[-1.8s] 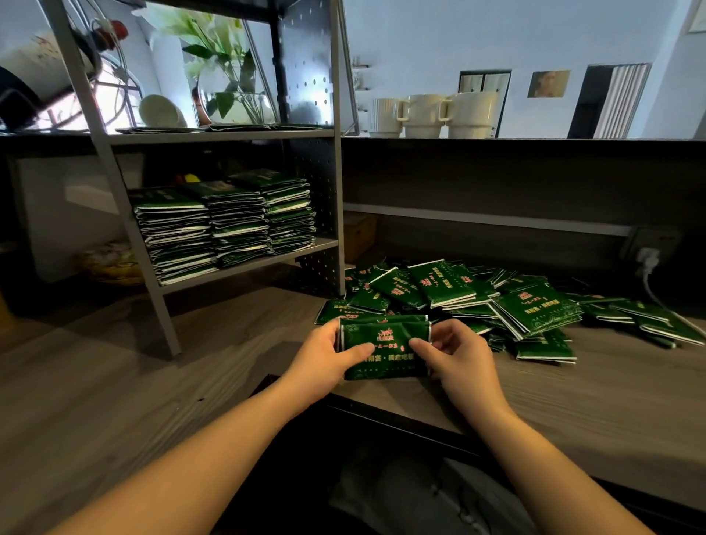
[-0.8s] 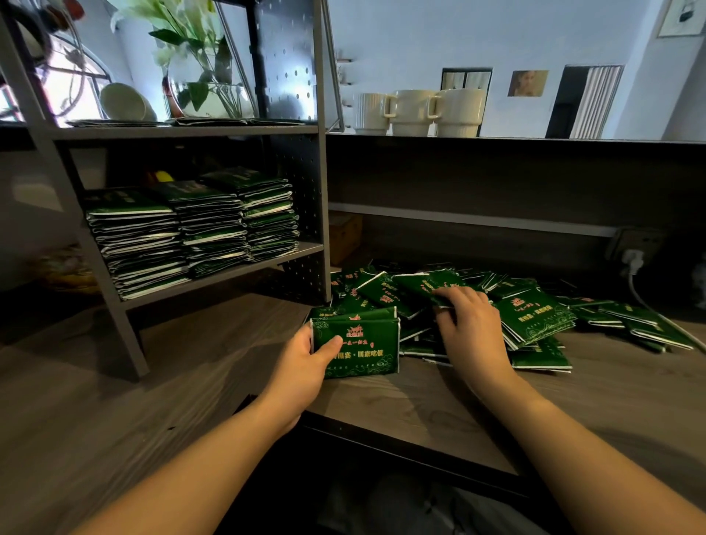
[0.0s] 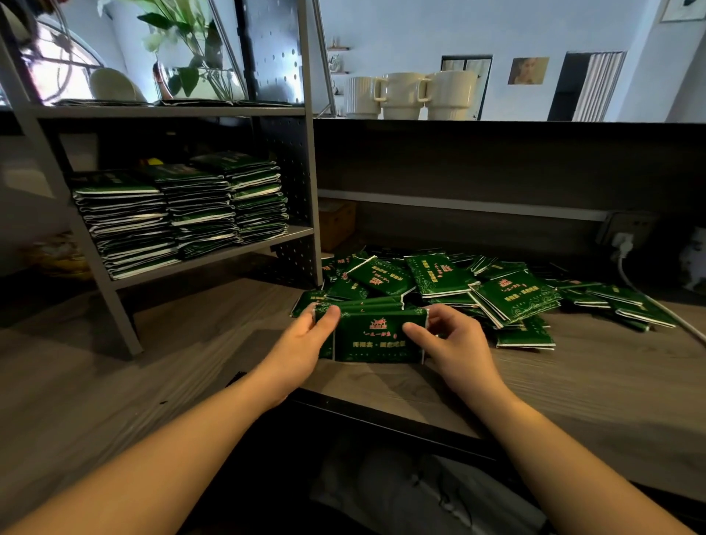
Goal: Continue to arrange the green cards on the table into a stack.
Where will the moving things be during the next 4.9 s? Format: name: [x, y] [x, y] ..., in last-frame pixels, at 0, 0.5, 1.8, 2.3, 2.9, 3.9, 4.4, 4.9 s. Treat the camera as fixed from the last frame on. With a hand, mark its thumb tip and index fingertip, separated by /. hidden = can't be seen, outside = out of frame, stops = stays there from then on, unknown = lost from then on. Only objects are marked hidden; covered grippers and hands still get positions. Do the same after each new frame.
stack of green cards: [359, 327] [372, 339] [359, 328] [370, 330] [375, 340] [418, 333] [411, 330] [410, 330]
green card packet: [439, 275] [439, 275] [451, 299] [381, 339] hidden hidden hidden hidden
small bunch of green cards: [515, 296] [515, 296] [515, 296] [515, 296] [515, 296] [540, 303] [508, 318] [487, 329]
left hand: [346, 299]/[330, 293] [352, 330]/[354, 306] [340, 311]/[327, 295] [364, 333]/[347, 303] [363, 338]/[354, 306] [406, 317]/[371, 292] [418, 316]/[385, 294] [422, 330]/[370, 293]
right hand: [405, 326]/[416, 333] [387, 340]/[393, 322] [471, 299]/[459, 288] [402, 340]/[415, 330] [400, 333]/[406, 317] [537, 301]/[555, 301] [520, 320]/[516, 306] [490, 339]/[492, 325]

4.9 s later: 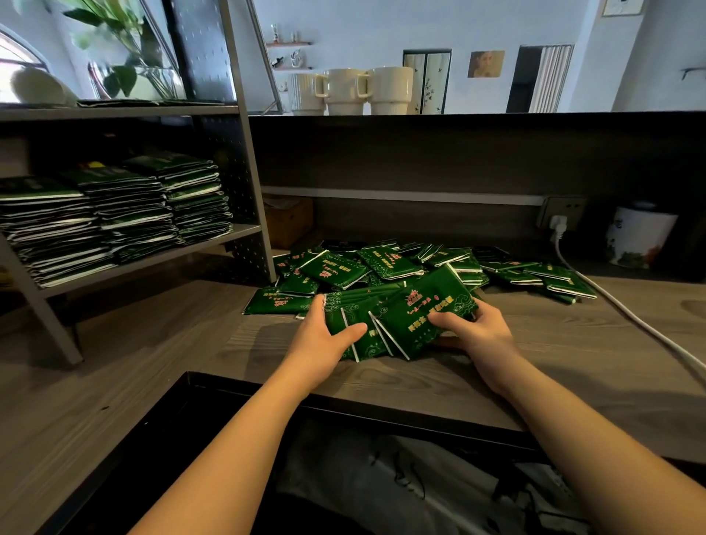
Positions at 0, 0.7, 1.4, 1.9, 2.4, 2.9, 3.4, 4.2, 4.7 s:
stack of green cards: [355, 318] [378, 322] [389, 333] [376, 331] [360, 323] [359, 320] [363, 321] [381, 323] [384, 325]
small bunch of green cards: [421, 311] [402, 325] hidden hidden hidden hidden hidden hidden hidden
green card packet: hidden hidden hidden hidden hidden [438, 300] [458, 312] hidden hidden
left hand: [365, 317]/[317, 285] [382, 314]/[336, 288] [370, 348]/[335, 293] [365, 328]/[323, 291] [346, 322]/[331, 303] [346, 315]/[311, 292] [353, 316]/[312, 289] [374, 334]/[329, 289] [372, 337]/[331, 292]
right hand: [428, 320]/[431, 308] [403, 335]/[411, 315] [397, 355]/[408, 295] [416, 317]/[422, 303] [424, 304]/[433, 278] [453, 316]/[448, 305] [466, 312]/[489, 292] [398, 339]/[418, 304] [405, 315]/[420, 292]

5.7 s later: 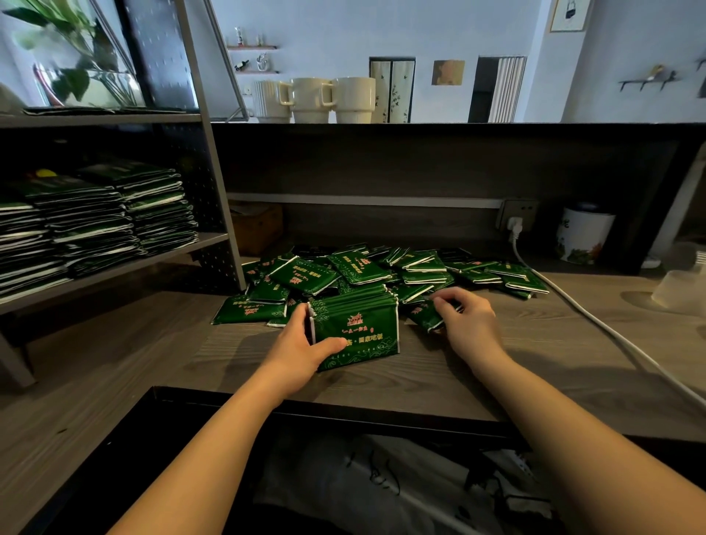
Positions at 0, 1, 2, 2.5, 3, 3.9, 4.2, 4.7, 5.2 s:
stack of green cards: [355, 328] [349, 330] [346, 334] [286, 299] [283, 297] [331, 323] [341, 328] [346, 327] [347, 333]
green card packet: [430, 313] [413, 313] hidden hidden hidden hidden hidden hidden hidden
few green cards: [359, 267] [359, 267] [359, 267] [359, 267] [368, 280] [420, 290] [400, 289] [362, 331] [408, 294]
left hand: [347, 332]/[302, 295] [349, 334]/[310, 295] [344, 334]/[316, 307] [281, 304]/[252, 297] [278, 305]/[255, 299] [330, 320]/[284, 295] [339, 322]/[291, 294] [353, 340]/[296, 293] [342, 348]/[296, 294]
right hand: [434, 297]/[434, 290] [439, 311]/[431, 299] [390, 343]/[394, 309] [355, 305]/[369, 268] [389, 304]/[375, 287] [433, 299]/[435, 290] [422, 300]/[419, 280] [393, 326]/[394, 303] [442, 296]/[435, 293]

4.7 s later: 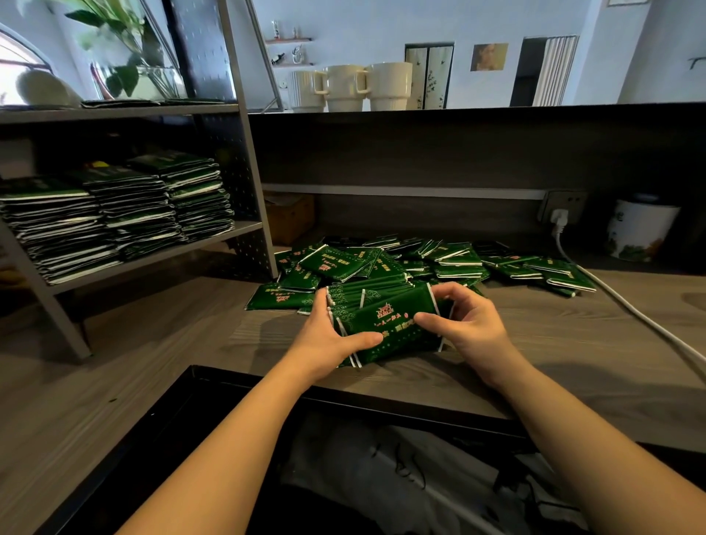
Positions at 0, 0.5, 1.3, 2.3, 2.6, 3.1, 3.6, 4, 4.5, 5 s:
stack of green cards: [375, 318] [376, 324] [382, 325] [382, 319] [378, 292] [375, 294] [371, 290] [374, 304] [368, 311] [367, 314]
few green cards: [392, 323] [441, 287] hidden hidden hidden hidden hidden hidden hidden hidden
handful of green cards: hidden hidden [455, 258] [455, 258] [455, 258] [448, 258] [475, 258] [483, 264] [447, 304] [434, 317]
left hand: [382, 331]/[326, 283] [371, 339]/[326, 284] [379, 351]/[339, 287] [384, 330]/[333, 283] [377, 299]/[334, 268] [373, 300]/[337, 269] [370, 301]/[345, 282] [373, 311]/[331, 281] [381, 314]/[343, 288] [392, 327]/[329, 275]
right hand: [423, 319]/[425, 296] [476, 290]/[469, 287] [406, 347]/[419, 295] [414, 297]/[421, 280] [436, 281]/[455, 249] [439, 272]/[440, 250] [490, 256]/[480, 251] [520, 271]/[503, 268] [471, 291]/[455, 291] [464, 298]/[454, 294]

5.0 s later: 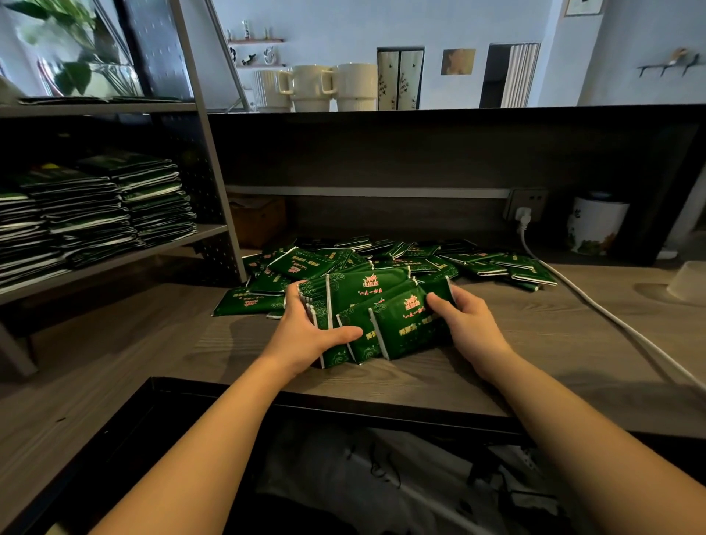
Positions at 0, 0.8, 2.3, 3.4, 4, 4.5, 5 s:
stack of green cards: [336, 315] [358, 322] [365, 321] [370, 322] [367, 316] [393, 302] [374, 320]
handful of green cards: [403, 315] [391, 325] [445, 267] hidden hidden hidden hidden
left hand: [361, 327]/[297, 277] [367, 336]/[307, 276] [371, 331]/[305, 276] [371, 352]/[332, 285] [369, 341]/[334, 288] [374, 290]/[365, 290] [372, 306]/[354, 273]
right hand: [432, 295]/[422, 292] [411, 328]/[422, 292] [469, 271]/[468, 277] [379, 357]/[396, 295] [382, 336]/[401, 288] [384, 307]/[383, 283] [359, 336]/[381, 275]

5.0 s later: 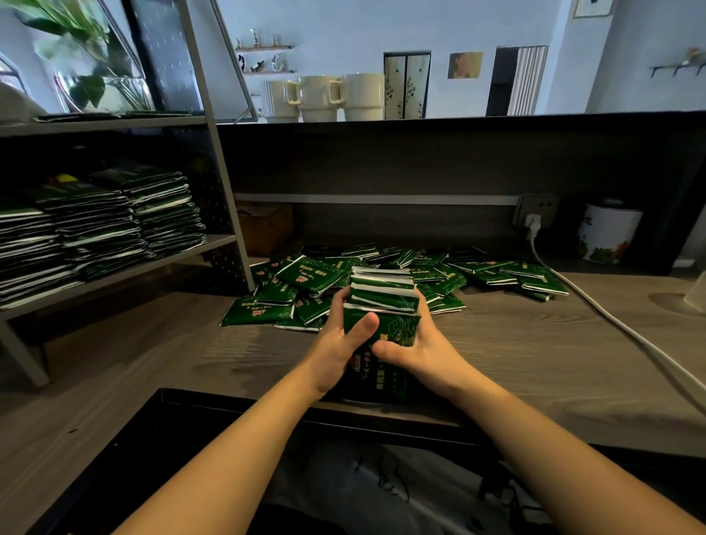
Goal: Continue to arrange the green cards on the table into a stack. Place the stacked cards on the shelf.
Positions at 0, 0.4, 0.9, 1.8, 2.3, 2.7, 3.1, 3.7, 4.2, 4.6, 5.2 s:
stack of green cards: [382, 333] [383, 337] [286, 313] [70, 246] outside outside outside outside outside outside outside
left hand: [380, 322]/[361, 285] [370, 275]/[357, 278] [284, 278]/[269, 260] [81, 218]/[83, 218] outside outside outside outside outside outside [246, 212]/[245, 208]
right hand: [367, 350]/[388, 287] [369, 331]/[388, 286] [275, 281]/[270, 277] [44, 224]/[97, 213] outside outside outside outside outside outside [248, 203]/[249, 180]

